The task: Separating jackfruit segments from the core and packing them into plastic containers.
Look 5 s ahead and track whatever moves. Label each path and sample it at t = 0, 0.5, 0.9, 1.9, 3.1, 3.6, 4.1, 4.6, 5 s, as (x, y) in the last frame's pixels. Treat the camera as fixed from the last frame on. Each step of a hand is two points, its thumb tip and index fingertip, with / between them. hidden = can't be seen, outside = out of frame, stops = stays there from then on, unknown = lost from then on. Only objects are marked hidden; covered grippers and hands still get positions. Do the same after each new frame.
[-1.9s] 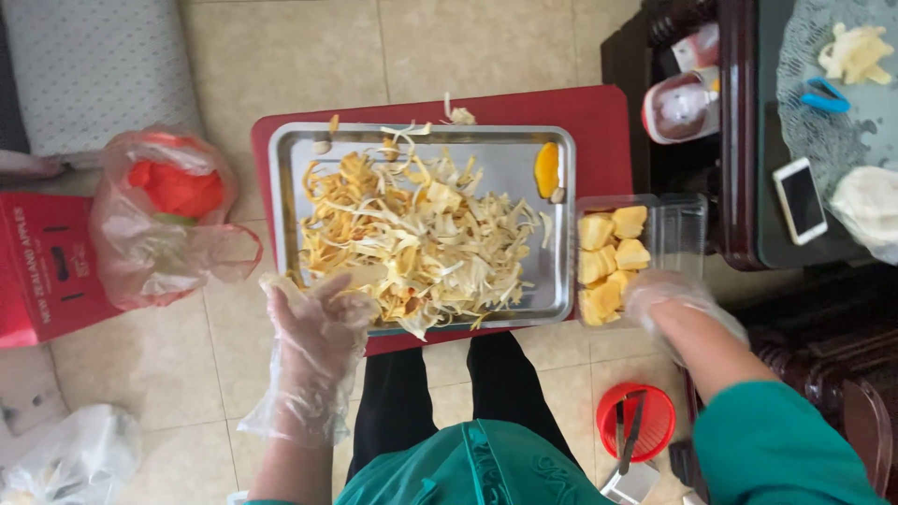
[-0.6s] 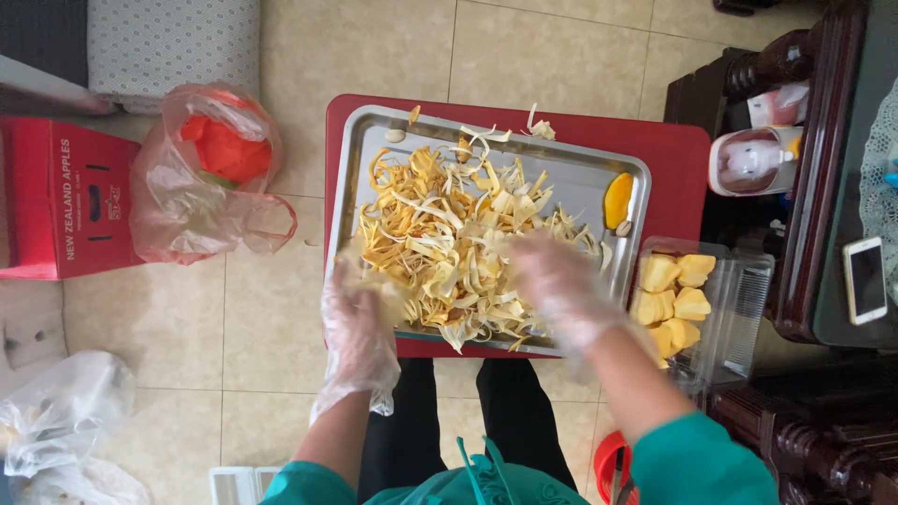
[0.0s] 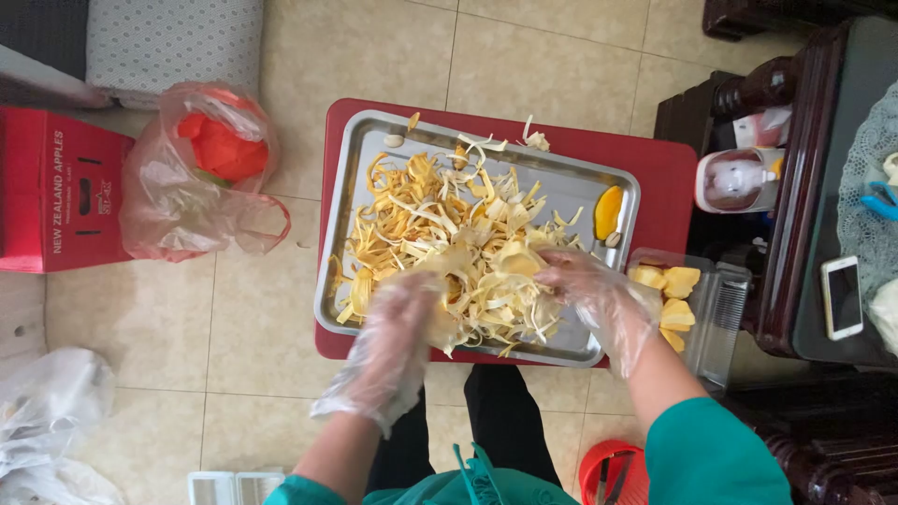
large yellow jackfruit segment: (518, 261) (502, 284) (483, 283) (477, 293) (526, 336) (523, 342) (514, 328) (514, 310) (514, 312)
small paring knife: hidden hidden (514, 265) (513, 274) (592, 337) (585, 351) (631, 318) (582, 338) (579, 318)
left hand: (423, 269)/(411, 249) (499, 276)/(491, 259) (499, 300)/(476, 264) (463, 290)/(468, 266) (521, 371)/(514, 248) (543, 385)/(496, 236) (509, 357)/(467, 228) (506, 341)/(457, 220) (507, 333)/(461, 218)
right hand: (527, 276)/(529, 255) (513, 319)/(512, 258) (505, 292)/(509, 260) (507, 305)/(501, 275) (578, 356)/(570, 345) (558, 370)/(570, 349) (601, 353)/(599, 321) (549, 366)/(573, 359) (566, 339)/(575, 337)

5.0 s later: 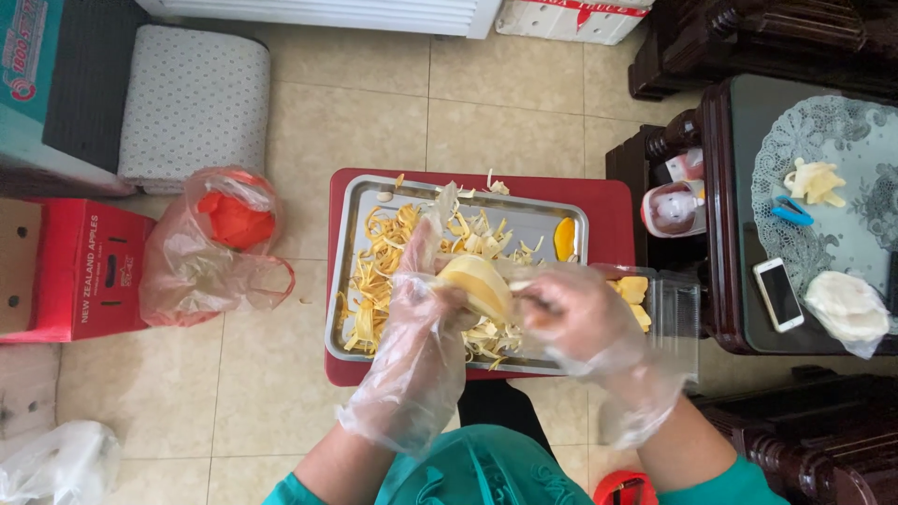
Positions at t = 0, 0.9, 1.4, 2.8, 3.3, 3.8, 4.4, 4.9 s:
large yellow jackfruit segment: (476, 286) (478, 261) (492, 285) (491, 281) (433, 238) (454, 260) (471, 278) (475, 289)
small paring knife: (525, 288) (534, 282) (539, 280) (546, 289) (548, 312) (508, 267) (518, 269) (521, 293)
left hand: (470, 295)/(432, 225) (447, 275)/(455, 236) (486, 319)/(492, 268) (482, 303)/(475, 266) (412, 246)/(435, 222) (435, 243)/(466, 243) (445, 253)/(471, 251) (457, 258)/(471, 249)
right hand: (518, 305)/(523, 302) (518, 302)/(517, 301) (520, 290)/(528, 288) (532, 305)/(527, 296) (529, 326)/(532, 316) (497, 290)/(505, 277) (505, 281)/(506, 270) (493, 291)/(495, 288)

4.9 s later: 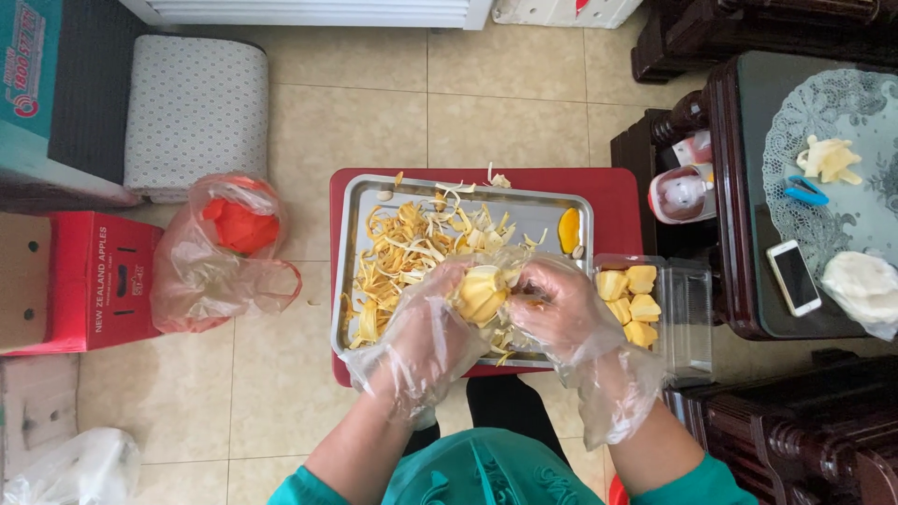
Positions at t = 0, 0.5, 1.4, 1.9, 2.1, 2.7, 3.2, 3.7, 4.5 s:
large yellow jackfruit segment: (481, 293) (462, 282) (430, 262) (475, 277) (484, 277) (490, 292) (491, 292) (444, 271) (454, 271)
small paring knife: (529, 296) (549, 262) (577, 271) (530, 277) (520, 271) (543, 287) (587, 275) (613, 280) (508, 283)
pale jackfruit fibre strip: hidden hidden hidden hidden hidden hidden (529, 306) (540, 290) hidden
left hand: (462, 263)/(476, 253) (435, 265)/(405, 223) (420, 257)/(415, 233) (503, 271)/(491, 238) (497, 278)/(488, 261) (504, 309)/(510, 281) (501, 294)/(512, 271) (432, 259)/(454, 242) (454, 273)/(444, 232)
right hand: (500, 295)/(502, 292) (534, 293)/(529, 284) (558, 295)/(558, 275) (514, 277)/(513, 273) (499, 288)/(499, 256) (513, 284)/(525, 289) (543, 281)/(558, 279) (576, 285)/(592, 282) (482, 290)/(500, 277)

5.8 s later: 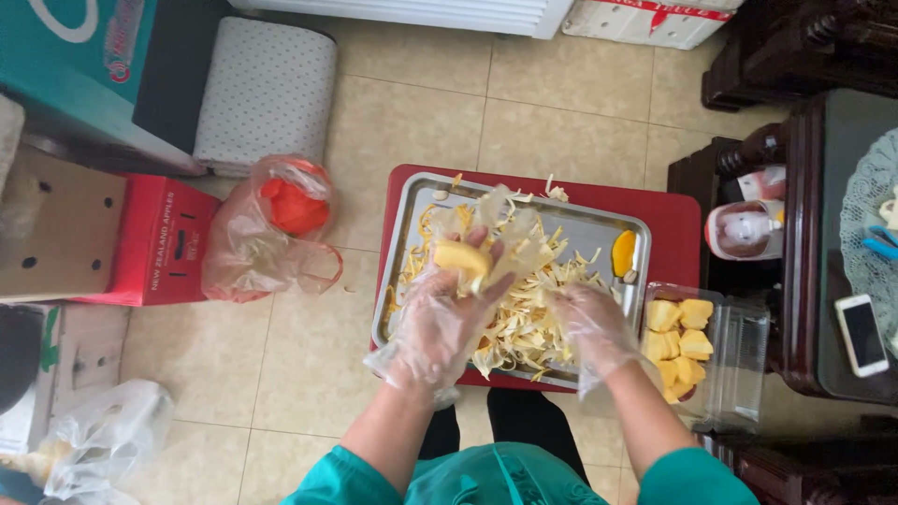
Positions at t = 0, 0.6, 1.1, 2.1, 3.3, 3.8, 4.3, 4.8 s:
large yellow jackfruit segment: (462, 258) (513, 266) (467, 248) (507, 293) (620, 307) (709, 348) (679, 341) (679, 341)
small paring knife: (553, 292) (542, 299) (553, 287) (626, 285) (671, 287) (774, 340) (743, 331) (588, 282)
left hand: (470, 281)/(461, 232) (523, 267)/(525, 241) (467, 258)/(475, 233) (517, 295)/(506, 276) (488, 283)/(499, 264) (461, 271)/(485, 268) (486, 300)/(491, 291) (367, 305)/(421, 299)
right hand: (550, 304)/(556, 313) (543, 303)/(537, 289) (543, 279)/(545, 284) (600, 322)/(630, 279) (631, 326)/(659, 285) (731, 376)/(767, 327) (702, 362)/(734, 333) (599, 294)/(603, 281)

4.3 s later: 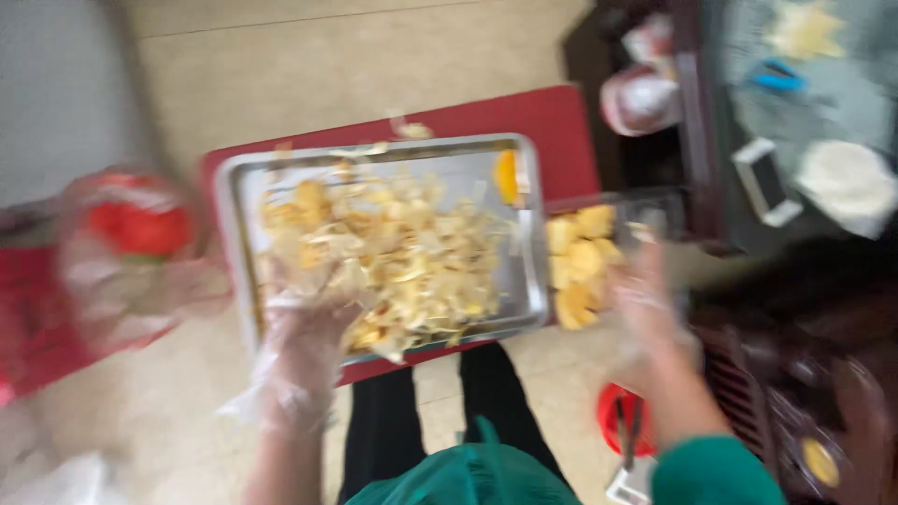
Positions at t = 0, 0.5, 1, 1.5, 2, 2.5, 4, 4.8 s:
small paring knife: (641, 233) (464, 237) (356, 249) hidden hidden hidden (463, 233) (400, 255)
small yellow jackfruit segment: hidden hidden hidden hidden hidden hidden (393, 292) (362, 308)
left hand: (332, 315)/(343, 295) (206, 357)/(286, 317) (231, 374)/(244, 354) (189, 423)/(213, 395) (212, 401)/(234, 380) (238, 384)/(257, 363) (368, 302)/(374, 278) (356, 359)/(346, 314)
right hand: (607, 278)/(634, 236) (479, 248)/(479, 232) (367, 275)/(353, 236) (420, 269)/(411, 265) (416, 260)/(413, 251) (321, 319)/(304, 286) (437, 288)/(442, 253) (393, 307)/(387, 274)

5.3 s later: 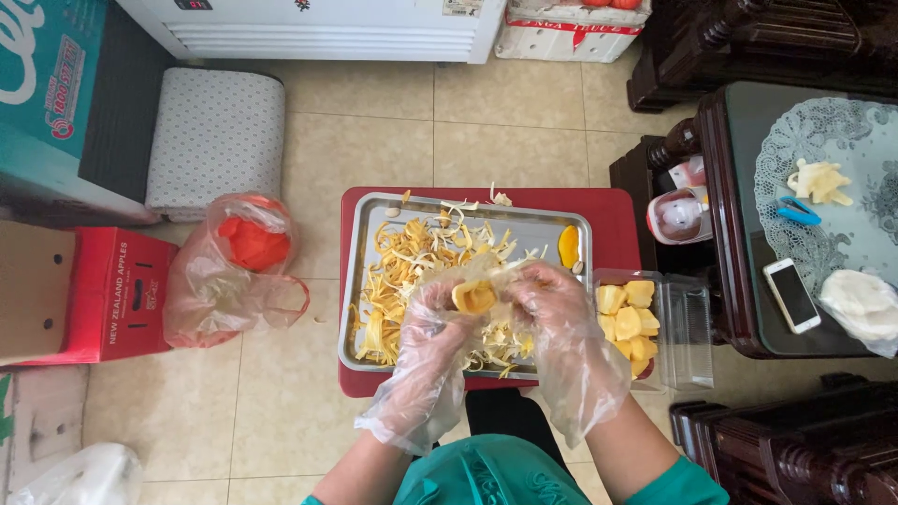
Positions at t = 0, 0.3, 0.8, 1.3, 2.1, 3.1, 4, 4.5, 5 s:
small paring knife: (516, 267) (496, 281) (497, 281) (521, 270) (491, 316) (508, 311) hidden hidden hidden
small yellow jackfruit segment: (474, 296) (462, 296) (461, 299) (446, 301) (465, 322) (475, 316) hidden hidden hidden
pale jackfruit piece: hidden hidden hidden hidden hidden hidden hidden (469, 274) (482, 300)
left hand: (497, 323)/(475, 290) (474, 321)/(464, 287) (465, 325)/(460, 294) (448, 325)/(442, 284) (471, 319)/(472, 302) (480, 311)/(479, 278) (352, 298)/(375, 306) (417, 360)/(382, 325) (463, 311)/(459, 281)
right hand: (507, 286)/(510, 278) (486, 297)/(491, 294) (485, 302)/(485, 296) (505, 283)/(518, 283) (481, 336)/(490, 329) (497, 316)/(496, 316) (480, 296)/(496, 305) (472, 288)/(473, 281) (511, 318)/(487, 291)

